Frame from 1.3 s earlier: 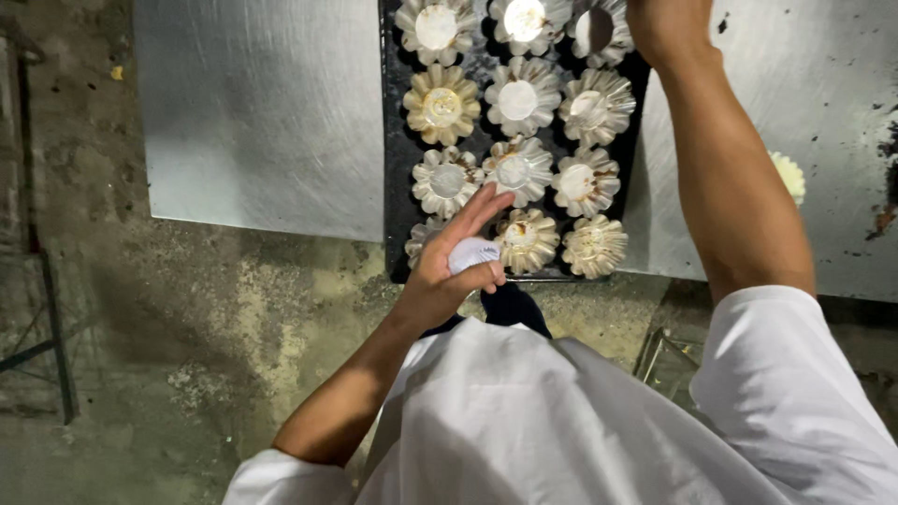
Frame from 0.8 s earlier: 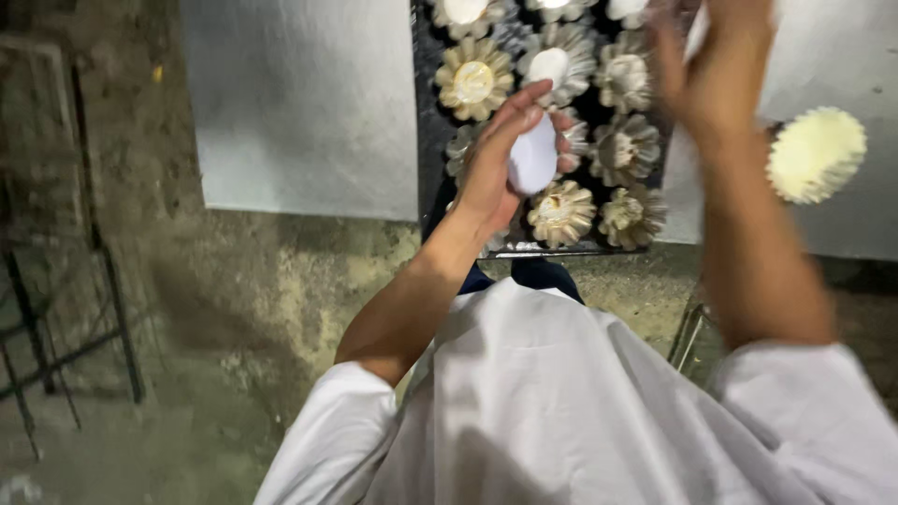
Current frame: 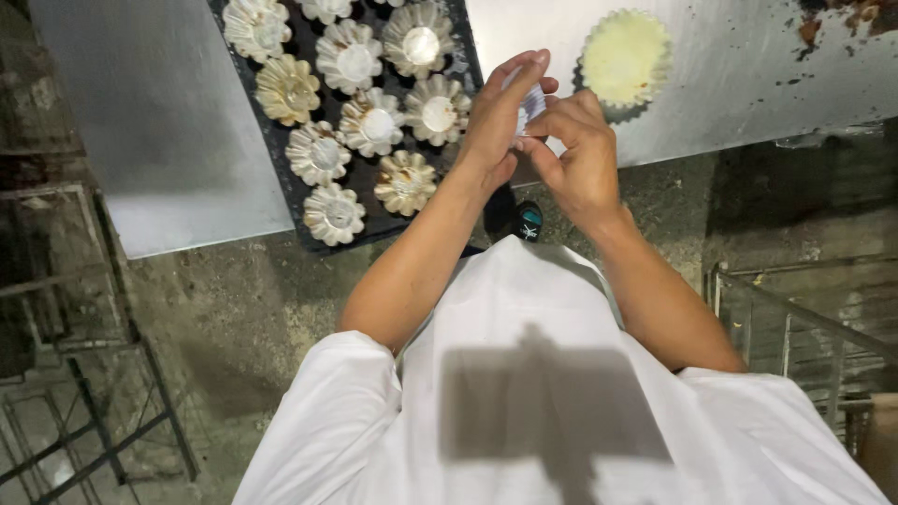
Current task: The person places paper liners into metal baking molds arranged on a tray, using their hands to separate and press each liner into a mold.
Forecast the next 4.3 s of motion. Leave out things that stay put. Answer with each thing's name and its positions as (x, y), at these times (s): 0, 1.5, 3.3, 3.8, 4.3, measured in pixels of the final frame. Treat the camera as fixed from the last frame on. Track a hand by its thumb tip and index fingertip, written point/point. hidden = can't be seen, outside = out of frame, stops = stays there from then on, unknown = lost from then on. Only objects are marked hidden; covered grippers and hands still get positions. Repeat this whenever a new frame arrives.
stack of white paper liners: (529, 112) (586, 155) (360, 175) (280, 192) (322, 146)
left hand: (537, 59)/(540, 52) (609, 105)/(610, 95) (354, 138)/(372, 109) (275, 165)/(287, 133) (291, 108)/(321, 92)
right hand: (520, 142)/(526, 132) (614, 210)/(639, 199) unknown

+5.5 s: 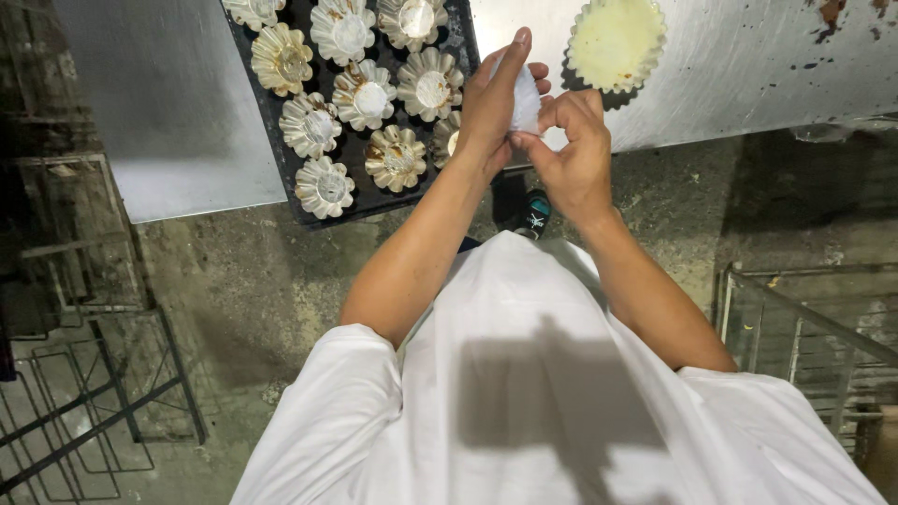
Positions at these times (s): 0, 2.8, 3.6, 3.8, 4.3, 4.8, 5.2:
stack of white paper liners: (523, 101) (260, 236) (274, 235) (275, 234) (363, 136) (537, 104) (578, 113)
left hand: (522, 41)/(528, 45) (243, 202)/(255, 182) (255, 205)/(267, 185) (253, 200)/(269, 184) (344, 86)/(363, 82) (561, 79)/(543, 46) (610, 94)/(593, 79)

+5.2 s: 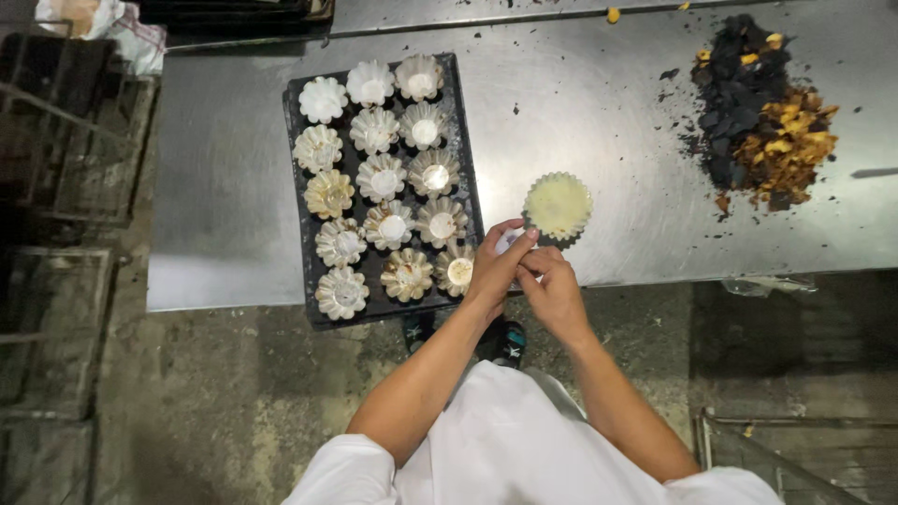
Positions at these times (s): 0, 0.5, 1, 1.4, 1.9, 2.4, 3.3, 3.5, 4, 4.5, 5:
stack of white paper liners: (511, 244) (504, 242) (504, 257) (523, 257) (528, 259) (408, 278) (390, 252) (425, 224) (510, 225) (518, 228) (509, 247)
white paper liner: hidden hidden (534, 264) (585, 202) (555, 198) (414, 101) (439, 141) stops
white paper liner: hidden hidden hidden hidden hidden hidden hidden hidden hidden (528, 255) (550, 196)
left hand: (530, 233)/(523, 224) (529, 233)/(524, 227) (520, 226)/(523, 231) (536, 224)/(538, 227) (530, 227)/(539, 227) (411, 250)/(427, 234) (391, 226)/(409, 220) (414, 196)/(435, 196) (517, 190)/(528, 201) (522, 192)/(529, 206) (516, 214)/(519, 223)
right hand: (519, 269)/(516, 260) (517, 270)/(519, 268) (543, 266)/(551, 261) (615, 209)/(618, 204) (550, 221)/(547, 212) (425, 107)/(411, 105) (446, 151)/(433, 140) (450, 209)/(454, 186) (505, 254)/(509, 246) (534, 247)/(542, 244) (555, 209)/(552, 206)

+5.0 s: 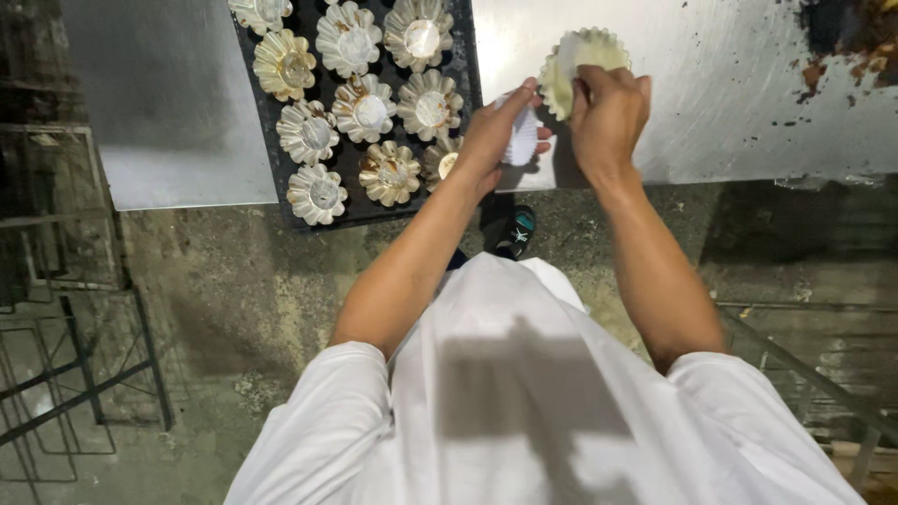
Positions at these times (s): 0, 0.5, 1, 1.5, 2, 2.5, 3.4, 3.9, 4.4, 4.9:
stack of white paper liners: (519, 130) (517, 133) (334, 199) (357, 154) (468, 122) (515, 106) (496, 123) (531, 120) (517, 125) (315, 205)
white paper liner: (577, 59) (543, 48) outside outside stops
white paper liner: hidden hidden hidden hidden hidden hidden (589, 97) (573, 40) (556, 8) hidden
left hand: (529, 86)/(534, 98) (518, 88)/(536, 87) (330, 167)/(363, 139) (336, 110)/(378, 106) (447, 67)/(495, 88) (527, 82)/(534, 75) (514, 91)/(512, 92) (532, 87)/(551, 80) (512, 92)/(541, 83) (315, 191)/(334, 164)
right hand: (582, 78)/(580, 73) (568, 51)/(571, 40) outside (419, 14)/(414, 11) (463, 163)/(464, 144) (514, 144)/(513, 136) (617, 110)/(617, 111) (567, 62)/(565, 51) (562, 3)/outside unknown

